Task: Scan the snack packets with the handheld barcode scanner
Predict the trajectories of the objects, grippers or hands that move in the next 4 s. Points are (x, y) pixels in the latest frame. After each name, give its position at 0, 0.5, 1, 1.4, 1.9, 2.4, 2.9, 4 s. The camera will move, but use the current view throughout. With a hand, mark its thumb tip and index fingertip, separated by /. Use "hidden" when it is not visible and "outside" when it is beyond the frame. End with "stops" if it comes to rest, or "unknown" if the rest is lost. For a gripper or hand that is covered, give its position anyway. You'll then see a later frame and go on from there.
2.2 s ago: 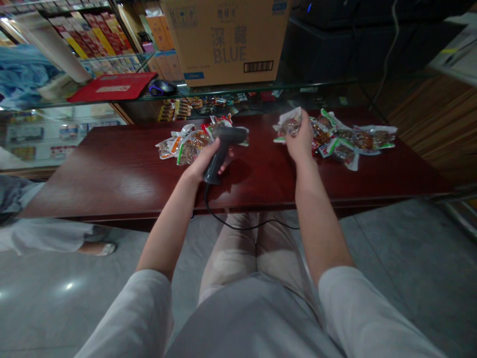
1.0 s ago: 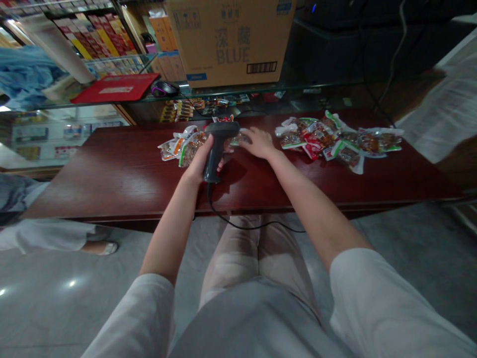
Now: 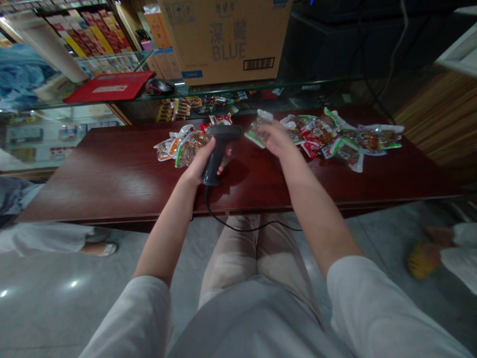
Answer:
black handheld barcode scanner: (218, 148) (223, 152) (217, 148) (206, 140) (202, 137) (199, 136) (194, 136) (210, 145)
green-edged snack packet: (259, 129) (253, 131) (266, 123) (280, 133) stops
clear packet of brown meat snack: hidden hidden hidden (221, 139) (221, 139) (221, 139) (226, 147) (248, 140)
left hand: (216, 131)/(232, 147) (225, 137)/(235, 150) (214, 132)/(230, 148) (197, 126)/(217, 138) (191, 126)/(211, 135) (185, 125)/(208, 133) (181, 126)/(204, 138) (203, 132)/(218, 145)
right hand: (254, 125)/(255, 119) (252, 121)/(253, 125) (266, 114)/(268, 107) (290, 124)/(289, 118) (242, 142)/(234, 132) (228, 148)/(225, 143) (231, 155)/(235, 143) (246, 133)/(246, 134)

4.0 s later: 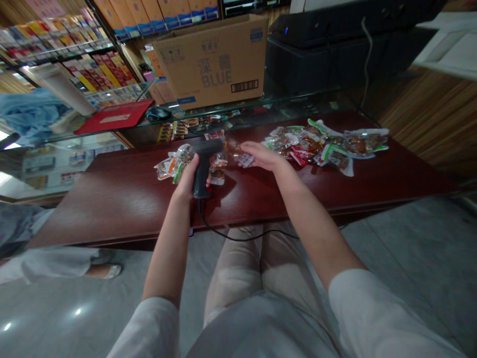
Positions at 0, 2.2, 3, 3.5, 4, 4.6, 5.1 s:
black handheld barcode scanner: (204, 162) (184, 152) (195, 154) (195, 151) (202, 150) (210, 155) (209, 154)
clear packet of brown meat snack: (238, 155) (281, 136) (280, 136) (280, 136) hidden hidden hidden
green-edged snack packet: hidden (210, 147) (217, 148) (231, 146) (246, 138) (241, 140) (263, 128)
left hand: (197, 152)/(212, 162) (181, 140)/(191, 151) (199, 142)/(201, 149) (197, 140)/(199, 148) (199, 137)/(211, 152) (210, 142)/(222, 156) (208, 141)/(221, 154)
right hand: (237, 148)/(238, 149) (274, 141)/(286, 133) (230, 154)/(223, 145) (238, 149)/(240, 137) (249, 146)/(252, 140) (244, 142)/(246, 136) (267, 131)/(267, 118)

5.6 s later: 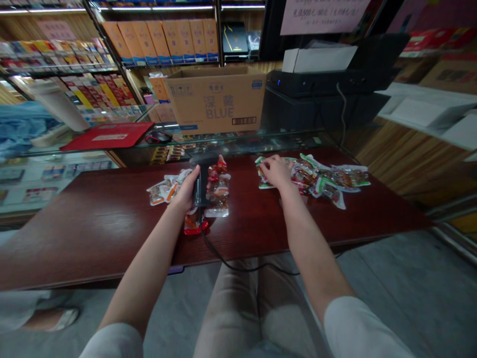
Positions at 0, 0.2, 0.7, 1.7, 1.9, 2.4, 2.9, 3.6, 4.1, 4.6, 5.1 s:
black handheld barcode scanner: (202, 178) (198, 177) (196, 178) (203, 178) (205, 178) (212, 183) (215, 186) (217, 187) (216, 186) (204, 175) (202, 176)
red snack packet: (218, 168) (218, 168) (211, 166) (253, 156) (255, 156) (270, 172) (266, 176) (262, 179) (260, 177) (252, 183) (283, 153)
right hand: (265, 163)/(264, 162) (265, 167)/(272, 165) (226, 178)/(221, 169) (269, 154)/(269, 148) (274, 150)/(273, 150) (285, 143)/(274, 151) (275, 148)/(265, 153) (265, 146)/(255, 154) (264, 146)/(257, 156) (243, 172)/(246, 166) (286, 151)/(284, 150)

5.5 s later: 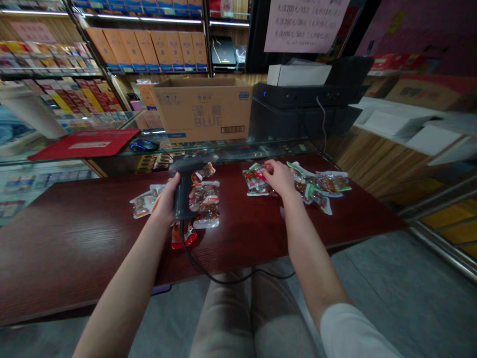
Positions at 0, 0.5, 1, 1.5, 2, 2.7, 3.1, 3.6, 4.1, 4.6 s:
black handheld barcode scanner: (183, 185) (175, 180) (177, 183) (180, 184) (206, 197) (213, 201) (204, 196) (193, 187) (183, 186) (176, 191)
orange-striped snack packet: (204, 173) (204, 173) (199, 171) (229, 163) (245, 177) (241, 182) (264, 167) (283, 171) (282, 170) (284, 173)
left hand: (182, 171)/(195, 181) (172, 167)/(186, 179) (172, 167)/(189, 177) (178, 169)/(193, 179) (209, 184)/(218, 198) (216, 189)/(222, 203) (208, 185)/(217, 196) (194, 177)/(207, 184) (182, 170)/(199, 181) (179, 174)/(190, 186)
right hand: (263, 170)/(263, 167) (235, 174)/(235, 171) (211, 174)/(214, 174) (241, 164)/(250, 167) (252, 178)/(259, 180) (250, 183)/(254, 183) (275, 166)/(279, 159) (287, 173)/(287, 165) (274, 174)/(271, 170) (215, 189)/(220, 186)

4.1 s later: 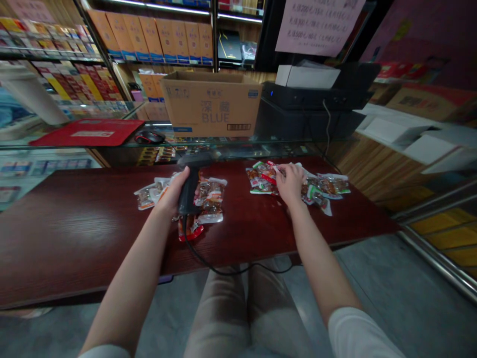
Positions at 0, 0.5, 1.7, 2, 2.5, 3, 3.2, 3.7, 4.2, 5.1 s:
black handheld barcode scanner: (191, 180) (183, 185) (201, 192) (202, 192) (201, 191) (198, 187) (196, 186) (193, 184) (187, 182) (178, 181)
white-edged snack packet: (213, 188) (211, 187) (240, 168) (240, 169) (240, 170) (283, 164) (291, 170) (293, 170) (288, 171) (288, 171)
orange-striped snack packet: (209, 198) (209, 198) (209, 198) (209, 198) (209, 198) (209, 198) (209, 198) (209, 198) (209, 198) (217, 186)
left hand: (191, 165)/(206, 176) (187, 168)/(196, 181) (211, 182)/(210, 191) (212, 181)/(211, 190) (208, 178)/(212, 189) (204, 174)/(211, 186) (201, 173)/(209, 184) (197, 171)/(205, 183) unknown
right hand: (278, 173)/(275, 170) (219, 185)/(223, 182) (242, 170)/(249, 166) (241, 170)/(248, 167) (242, 170)/(249, 165) (288, 167)/(288, 160) (290, 172)/(291, 166) (282, 166)/(282, 167) (232, 179)/(230, 176) (222, 192)/(226, 187)

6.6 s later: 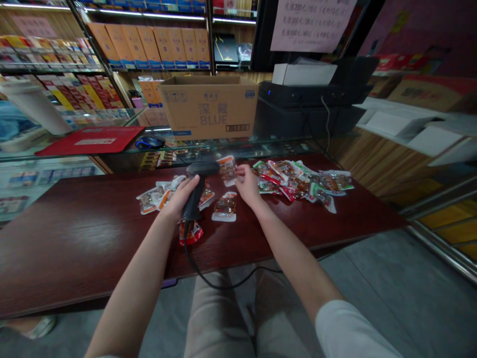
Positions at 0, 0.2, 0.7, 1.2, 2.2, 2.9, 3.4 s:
black handheld barcode scanner: (196, 186) (195, 186) (193, 186) (194, 187) (196, 189) (203, 191) (207, 194)
orange-striped snack packet: (228, 170) (238, 162) (299, 168) (304, 171) stops
clear snack packet with white base: (225, 208) (225, 208) (225, 208) (225, 208) (231, 201) (253, 185) (261, 183)
left hand: (201, 174)/(206, 185) (200, 173)/(204, 186) (199, 173)/(205, 183) (199, 172)/(205, 182) (203, 175)/(211, 185) (208, 179)/(214, 190) (214, 182)/(217, 194)
right hand: (239, 180)/(237, 170) (249, 172)/(248, 162) (304, 171)/(303, 169) (298, 173)/(299, 167) (238, 193)/(242, 192) (260, 178)/(264, 178) (267, 173)/(272, 176)

